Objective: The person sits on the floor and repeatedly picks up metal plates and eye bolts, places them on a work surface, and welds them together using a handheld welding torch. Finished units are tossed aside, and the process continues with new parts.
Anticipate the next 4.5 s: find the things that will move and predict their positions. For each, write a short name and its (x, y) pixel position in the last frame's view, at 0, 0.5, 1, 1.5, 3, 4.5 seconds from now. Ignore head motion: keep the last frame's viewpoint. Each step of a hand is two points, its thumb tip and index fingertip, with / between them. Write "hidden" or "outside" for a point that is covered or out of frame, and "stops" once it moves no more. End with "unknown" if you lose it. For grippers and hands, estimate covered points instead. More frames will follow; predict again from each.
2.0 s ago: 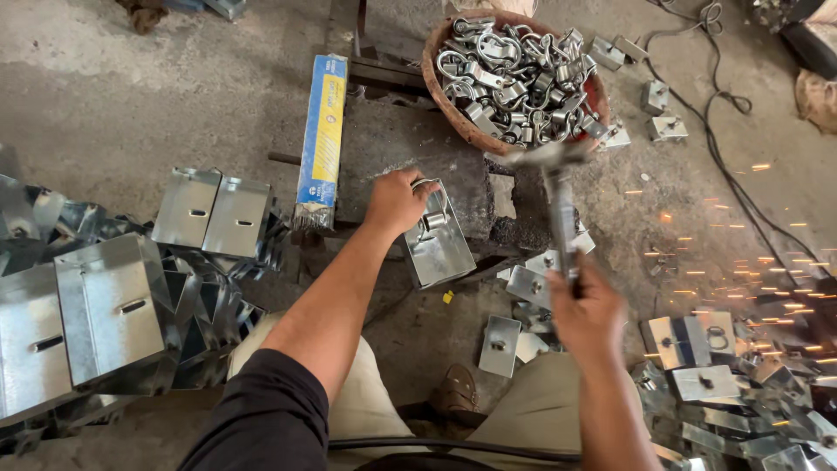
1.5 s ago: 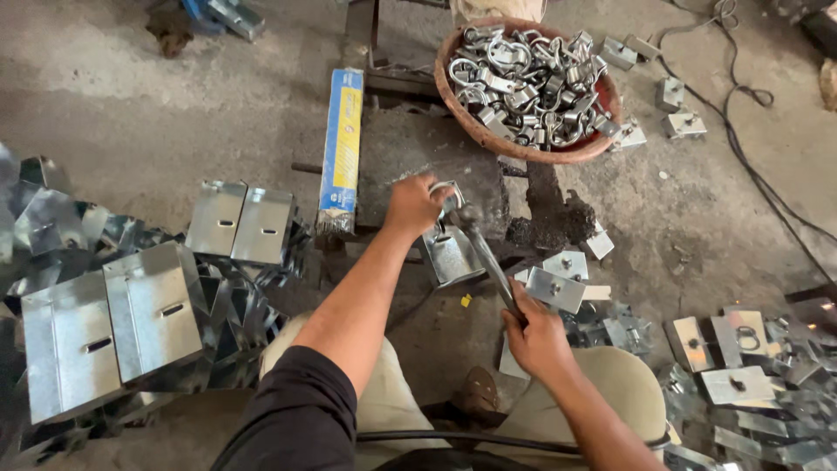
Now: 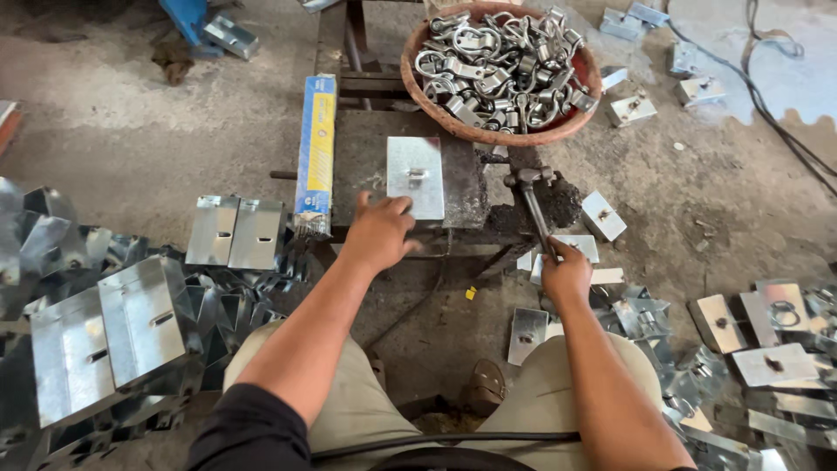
black welding electrode holder with cable: hidden hidden hidden (724, 235) (469, 229) (518, 225)
left hand: (415, 249)/(410, 223) (410, 171)/(408, 168) (399, 171)/(394, 167) (390, 171)/(390, 163) (384, 172)/(390, 162) (431, 221)/(371, 193)
right hand: (545, 255)/(551, 236) (666, 333)/(685, 324) (677, 382)/(676, 380) (776, 223)/(764, 220) (444, 248)/(470, 223) (496, 241)/(535, 205)

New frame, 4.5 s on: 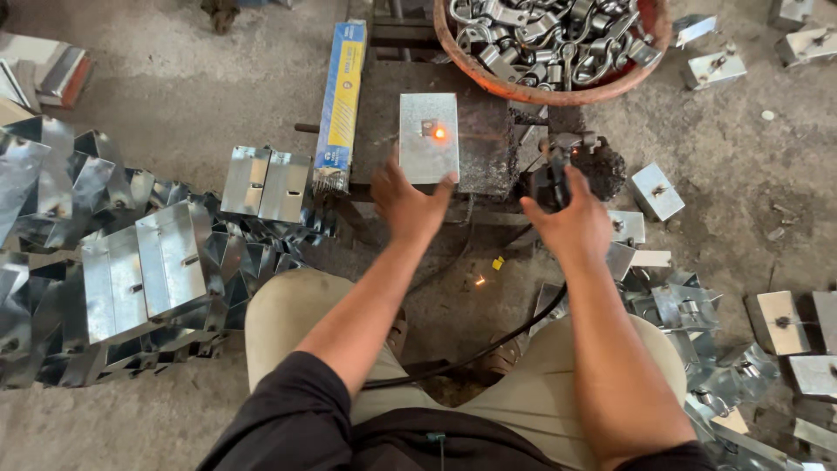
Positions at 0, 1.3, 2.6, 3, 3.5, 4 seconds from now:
black welding electrode holder with cable: (552, 186) (619, 176) (537, 197) (537, 193) (538, 189) (563, 175)
slotted galvanized metal plate: (429, 137) (441, 124) (448, 145) stops
metal ring with clamp: (429, 128) (441, 108) hidden hidden hidden hidden
left hand: (455, 177)/(393, 144) (389, 171)/(436, 163) (397, 191)/(394, 117) (396, 188)/(393, 117) (397, 186)/(394, 114) (445, 219)/(435, 153)
right hand: (524, 203)/(575, 164) (611, 186)/(630, 153) (528, 211)/(543, 180) (527, 210)/(541, 181) (527, 205)/(540, 176) (559, 188)/(573, 149)

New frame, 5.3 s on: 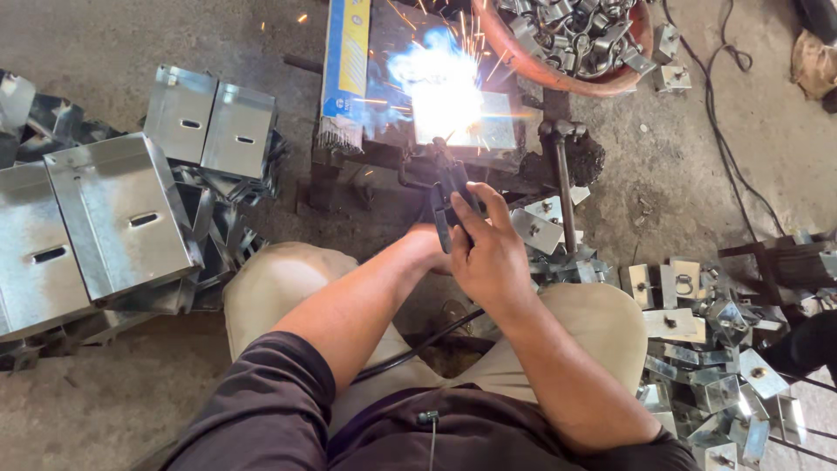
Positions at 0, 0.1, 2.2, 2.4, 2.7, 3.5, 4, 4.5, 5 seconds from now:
black welding electrode holder with cable: (450, 196) (453, 191) (595, 390) (594, 397) (597, 402) hidden hidden hidden hidden
slotted galvanized metal plate: (464, 120) (464, 120) hidden hidden (656, 287) hidden hidden hidden hidden
slotted galvanized metal plate: (120, 213) (120, 213) (120, 213) (120, 213) (120, 213) (120, 213) (120, 213) (120, 213) (58, 139)
right hand: (454, 228)/(455, 195) (458, 228)/(457, 195) (574, 385)/(545, 375) (577, 393)/(555, 395) (574, 407)/(559, 412) (619, 445)/(620, 432) (589, 416)/(575, 366) (571, 353)/(558, 305) (537, 224)/(532, 205)

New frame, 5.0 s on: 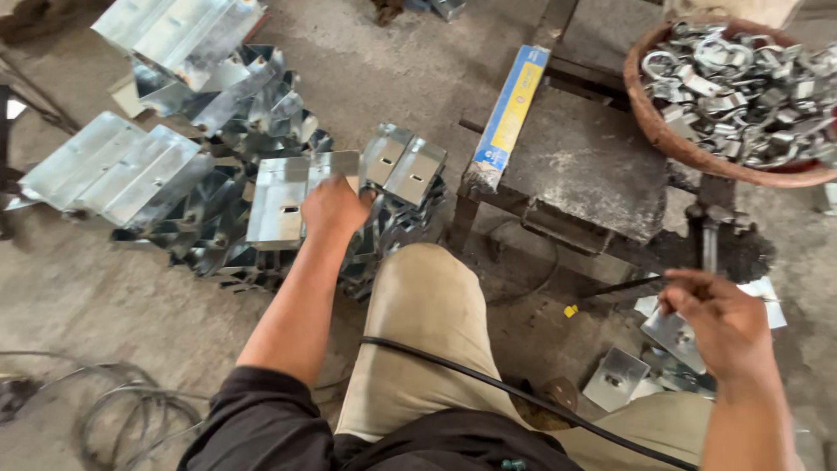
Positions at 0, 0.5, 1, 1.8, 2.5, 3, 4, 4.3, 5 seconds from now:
metal hammer: (709, 245) (709, 245) (709, 245) (709, 245) (709, 245) (707, 261) outside (609, 275) (640, 271)
slotted galvanized metal plate: (335, 177) (501, 206) (585, 201) (576, 237) (576, 237) (576, 237) (575, 231) (575, 235) (585, 232)
metal ring with clamp: hidden hidden hidden hidden (623, 173) (576, 200) (583, 202) stops
left hand: (374, 192)/(352, 189) (462, 184)/(465, 196) (602, 228)/(577, 230) (669, 101)/(673, 78) (630, 158)/(626, 159) (591, 186)/(581, 180) (596, 180)/(590, 178) (597, 182)/(587, 173) (580, 188)/(581, 177)
right hand: (671, 294)/(667, 276) (667, 260)/(662, 257) (624, 259)/(622, 256) (614, 269)/(608, 263) (639, 252)/(646, 240) (681, 285)/(719, 269) outside (619, 312)/(639, 296) (644, 307)/(655, 301)

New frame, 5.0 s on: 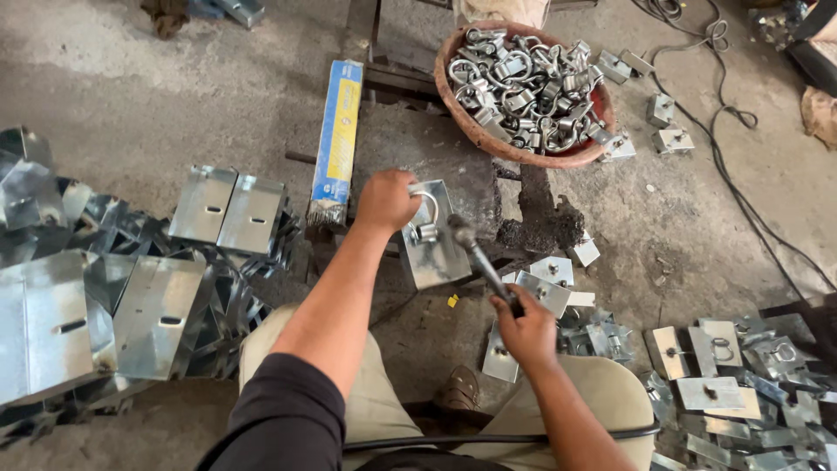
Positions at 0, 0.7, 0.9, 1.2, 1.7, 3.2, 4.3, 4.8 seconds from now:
metal hammer: (487, 268) (542, 244) (543, 256) stops
black welding electrode holder with cable: hidden hidden hidden (640, 399) (710, 336) (501, 252) (497, 258) (514, 255)
slotted galvanized metal plate: (433, 239) (411, 181) (404, 197) (411, 198) (411, 190) stops
metal ring with clamp: (424, 216) (413, 178) (405, 190) (414, 192) stops
left hand: (419, 198)/(417, 186) (422, 220)/(417, 201) (408, 189)/(405, 173) (410, 189)/(415, 181) (411, 185)/(408, 176) (411, 179)/(411, 175) (398, 180)/(407, 176) (402, 175)/(406, 171)
right hand: (497, 301)/(504, 291) (531, 282)/(542, 263) (545, 298)/(561, 281) (615, 382)/(625, 382) (688, 344)/(711, 331) (466, 291)/(488, 259) (448, 300)/(484, 257) (472, 291)/(504, 255)

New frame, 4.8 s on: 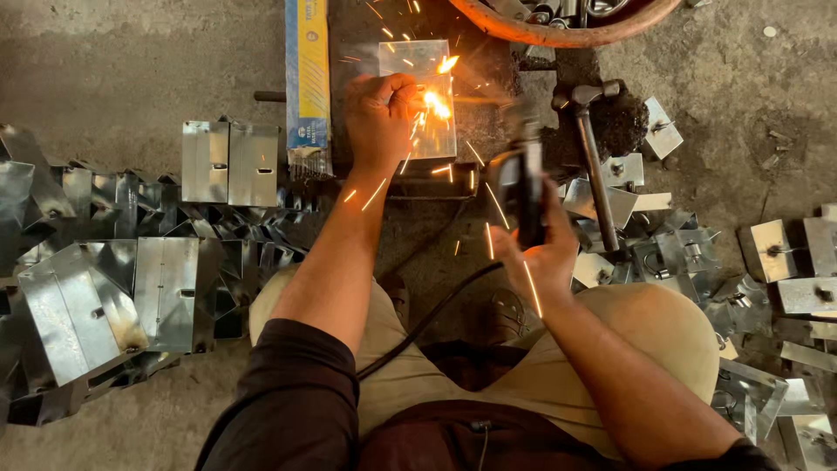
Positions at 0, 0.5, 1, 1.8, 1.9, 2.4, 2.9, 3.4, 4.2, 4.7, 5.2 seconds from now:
black welding electrode holder with cable: (522, 190) (610, 157) (605, 155) (590, 153) (579, 167) (539, 185) (542, 183) (539, 184) (544, 178) (568, 188) (450, 222)
slotted galvanized metal plate: (418, 101) (418, 101) (404, 101) (447, 113) (430, 130) (442, 129) (457, 120) (454, 122) (457, 124) (462, 136) (462, 136)
metal ring with clamp: (421, 104) (421, 104) (400, 90) (438, 80) (435, 127) (443, 125) hidden hidden hidden (461, 134) (461, 134)
left hand: (406, 89)/(409, 83) (390, 103)/(361, 82) (438, 151)/(372, 131) (404, 152)/(381, 84) (387, 170)/(375, 86) (386, 186)/(378, 100) (395, 179)/(389, 108) (394, 182)/(386, 104) (398, 177)/(389, 91) (496, 295)/(493, 252) (524, 264)/(530, 242)
right hand: (494, 228)/(537, 175) (632, 178)/(596, 159) (605, 183)/(593, 159) (570, 184)/(583, 159) (554, 190)/(579, 158) (515, 219)/(550, 165) (517, 210)/(547, 161) (522, 210)/(543, 167) (538, 191)/(556, 155) (563, 229)/(582, 174) (458, 252)/(455, 214)

